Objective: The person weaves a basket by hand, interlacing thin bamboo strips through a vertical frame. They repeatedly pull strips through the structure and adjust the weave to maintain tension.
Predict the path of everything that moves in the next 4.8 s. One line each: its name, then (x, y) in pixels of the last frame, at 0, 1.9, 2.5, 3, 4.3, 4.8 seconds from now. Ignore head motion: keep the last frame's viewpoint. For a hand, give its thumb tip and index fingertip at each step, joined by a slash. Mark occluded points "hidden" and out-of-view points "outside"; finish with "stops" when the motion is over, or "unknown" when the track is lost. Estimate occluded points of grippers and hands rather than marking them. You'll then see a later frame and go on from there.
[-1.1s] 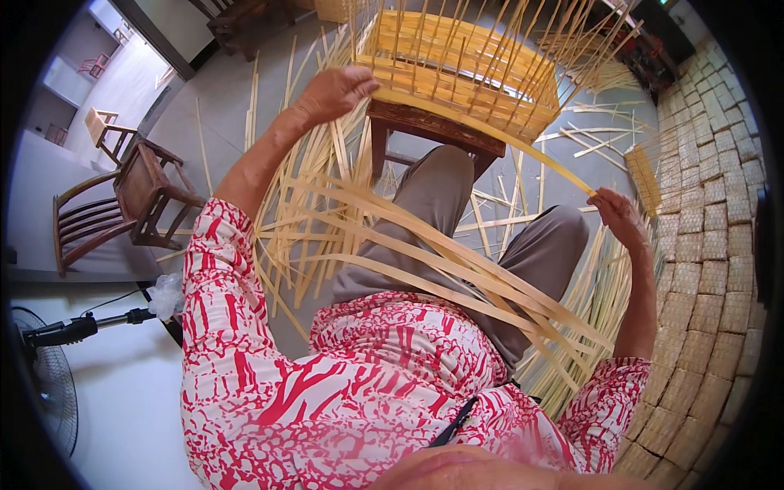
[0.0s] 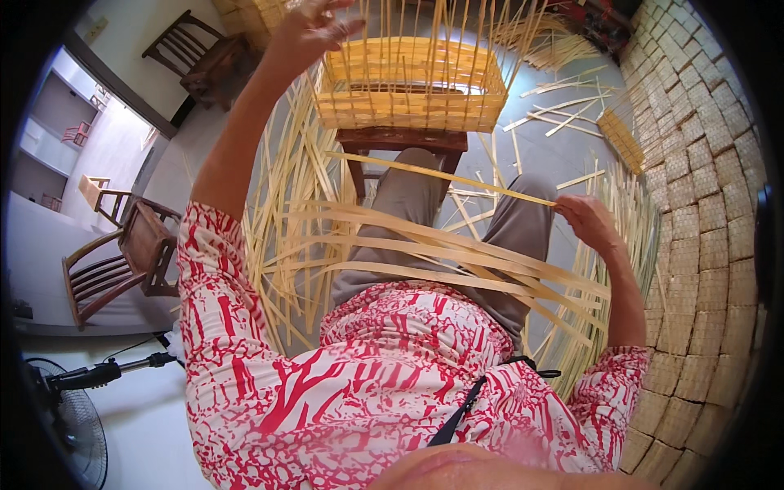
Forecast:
partly woven bamboo basket: (410, 83) (389, 74) (377, 69) (385, 66) (389, 73) (383, 72)
long yellow bamboo strip: (447, 176) hidden (694, 144) (480, 61) (430, 33) (414, 42)
left hand: (357, 25)/outside (433, 73)/(447, 67) (436, 78)/(451, 76) (441, 84)/(457, 79) (364, 34)/(375, 42) (366, 52)/(362, 52)
right hand: (561, 209)/(561, 206) (558, 153)/(556, 149) (697, 133)/(688, 112) (490, 60)/(486, 62) (521, 50)/(518, 50) (525, 67)/(521, 65)

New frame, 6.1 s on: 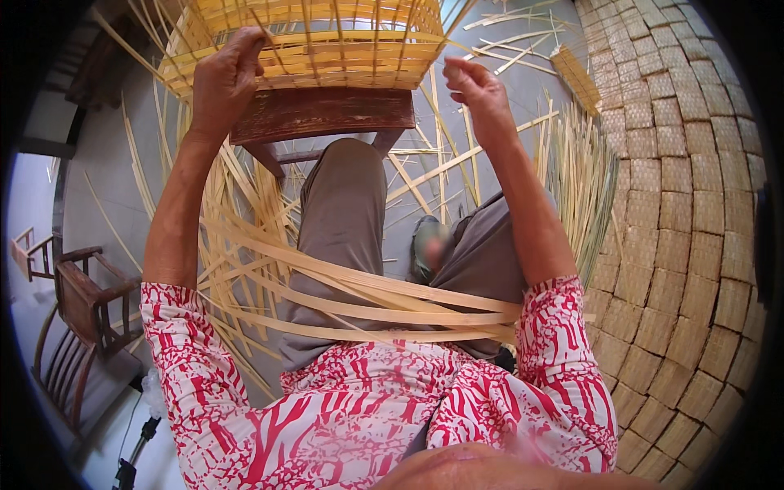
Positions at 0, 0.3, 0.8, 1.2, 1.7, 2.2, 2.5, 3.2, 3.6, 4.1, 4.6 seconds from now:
partly woven bamboo basket: (312, 43) (313, 43) (315, 41) (315, 46) (315, 53) (311, 43) (311, 47) (308, 57) (288, 48) (291, 52) (293, 69)
long yellow bamboo strip: (355, 38) (373, 36) (404, 48) (401, 54) (389, 55) (389, 57) (393, 62) (409, 70) (401, 67) (363, 82) (361, 90)
left hand: (260, 44)/(266, 34) (261, 48)/(267, 40) (292, 57)/(293, 44) (283, 59)/(287, 42) (203, 79)/(196, 64) (190, 52)/(185, 44) (182, 58)/(182, 52) (325, 113)/(336, 97) (380, 64)/(380, 52) (347, 82)/(343, 74) (349, 102)/(350, 93)
right hand: (450, 65)/(446, 57) (462, 42)/(454, 36) (493, 54)/(484, 49) (488, 59)/(479, 54) (481, 67)/(474, 61) (485, 75)/(476, 71) (487, 75)/(476, 70) (443, 74)/(433, 70) (410, 72)/(400, 63) (370, 80)/(384, 70) (383, 85)/(401, 76)

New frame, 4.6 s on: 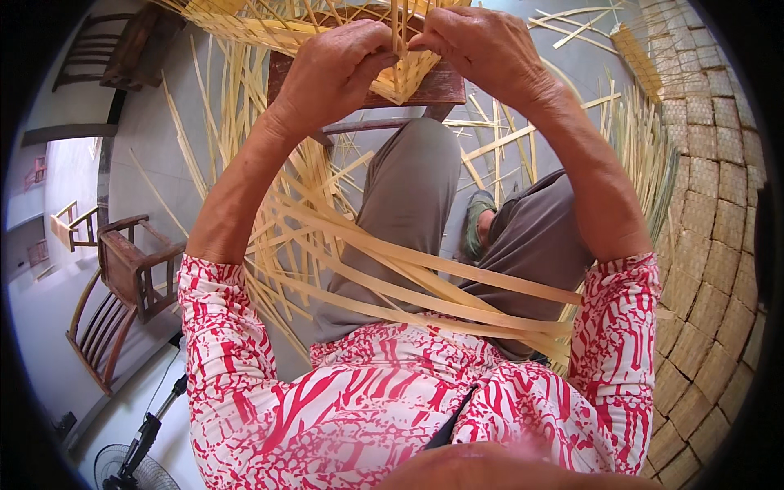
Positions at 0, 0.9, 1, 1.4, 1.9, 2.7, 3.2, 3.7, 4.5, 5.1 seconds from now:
partly woven bamboo basket: (328, 27) (375, 62) (368, 56) (330, 11) (329, 3) outside outside outside (322, 23) (304, 39)
long yellow bamboo strip: (404, 47) (389, 37) (387, 36) (381, 32) (447, 3) (481, 86) (491, 50) (489, 39) (378, 17) (336, 43)
left hand: (391, 57)/(392, 48) (369, 80)/(378, 62) (357, 85)/(368, 67) (342, 57)/(334, 54) (347, 52)/(330, 49) (354, 43)/(333, 39) (349, 38)/(334, 39) (341, 30)/(331, 31) (278, 74)/(274, 72) (279, 79)/(225, 57)
right hand: (429, 42)/(448, 34) (403, 67)/(412, 56) (393, 69)/(403, 59) (379, 60)/(377, 44) outside outside outside (531, 29)/(515, 11) (439, 4)/outside (411, 41)/(407, 37)

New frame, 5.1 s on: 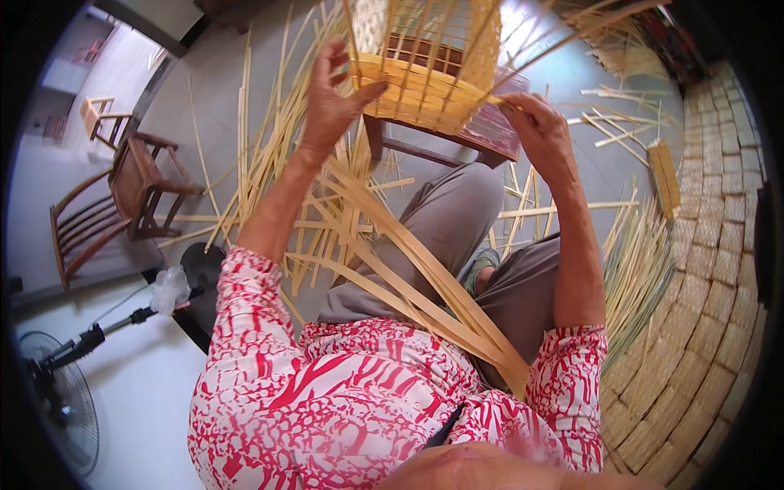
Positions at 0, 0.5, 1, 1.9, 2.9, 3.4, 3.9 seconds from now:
partly woven bamboo basket: (423, 64) (461, 62) (457, 60) (455, 58) (456, 54) (455, 49) (453, 76)
long yellow bamboo strip: (447, 81) (453, 88) (449, 84) (451, 78) (452, 79) (448, 78) (476, 95)
left hand: (386, 86)/(346, 40) (368, 43)/(372, 28) (382, 55)/(386, 37) (398, 54)/(393, 31) (402, 94)/(395, 66) (391, 59)/(378, 36) (459, 94)/(483, 68)
right hand: (505, 108)/(502, 102) (506, 125)/(498, 116) (506, 122)/(495, 113) (503, 114)/(494, 106) stops

